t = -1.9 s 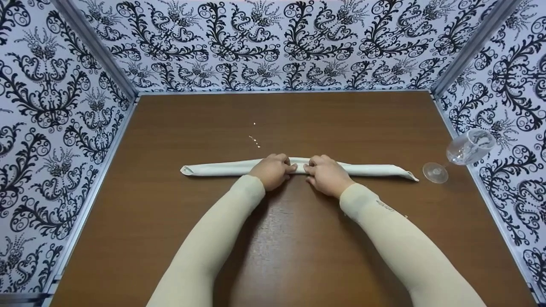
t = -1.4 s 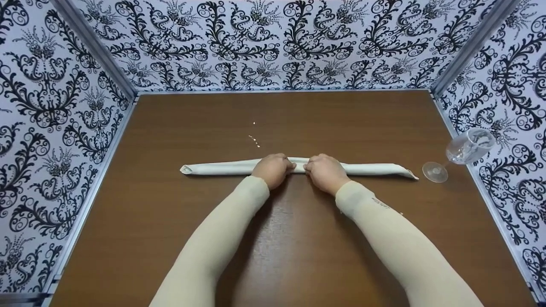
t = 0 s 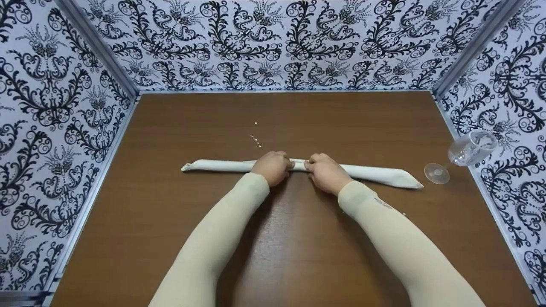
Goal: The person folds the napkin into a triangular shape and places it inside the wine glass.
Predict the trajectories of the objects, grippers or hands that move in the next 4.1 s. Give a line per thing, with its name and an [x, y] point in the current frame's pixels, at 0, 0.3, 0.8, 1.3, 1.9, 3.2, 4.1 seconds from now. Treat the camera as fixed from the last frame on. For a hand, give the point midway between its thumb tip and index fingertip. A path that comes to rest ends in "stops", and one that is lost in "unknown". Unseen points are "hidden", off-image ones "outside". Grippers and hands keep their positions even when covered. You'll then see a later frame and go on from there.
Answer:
right hand: [306, 172] [307, 172] [311, 173] [312, 179] [311, 172] [310, 171] [320, 171]

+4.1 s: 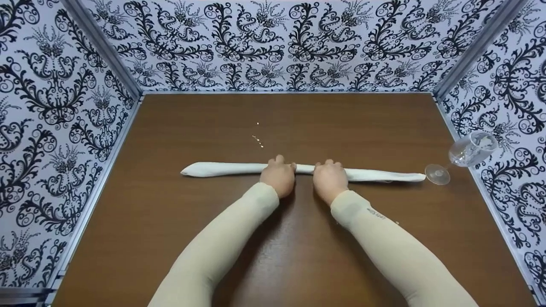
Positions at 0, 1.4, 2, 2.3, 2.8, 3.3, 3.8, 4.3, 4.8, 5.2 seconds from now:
left hand: [293, 172] [283, 167] [278, 165] [275, 165] [274, 164] [273, 163] [274, 162] [275, 164] stops

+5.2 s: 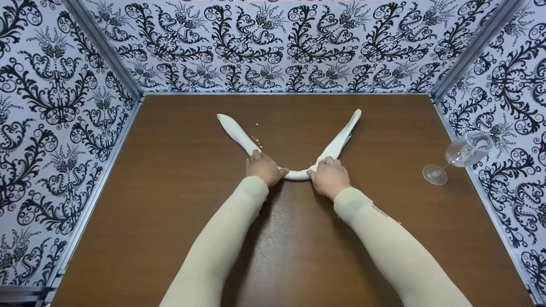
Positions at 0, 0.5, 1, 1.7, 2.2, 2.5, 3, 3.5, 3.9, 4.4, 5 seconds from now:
white cloth napkin: [298, 176] [297, 176] [297, 176] [298, 176] [299, 176] [299, 176] [302, 163] [303, 154] [294, 143] [290, 140] [289, 140]
left hand: [276, 164] [279, 166] [280, 165] [284, 164] [286, 164] [288, 163] [296, 163] [298, 163] [300, 164] stops
right hand: [317, 171] [315, 172] [312, 173] [311, 173] [310, 172] [308, 170] stops

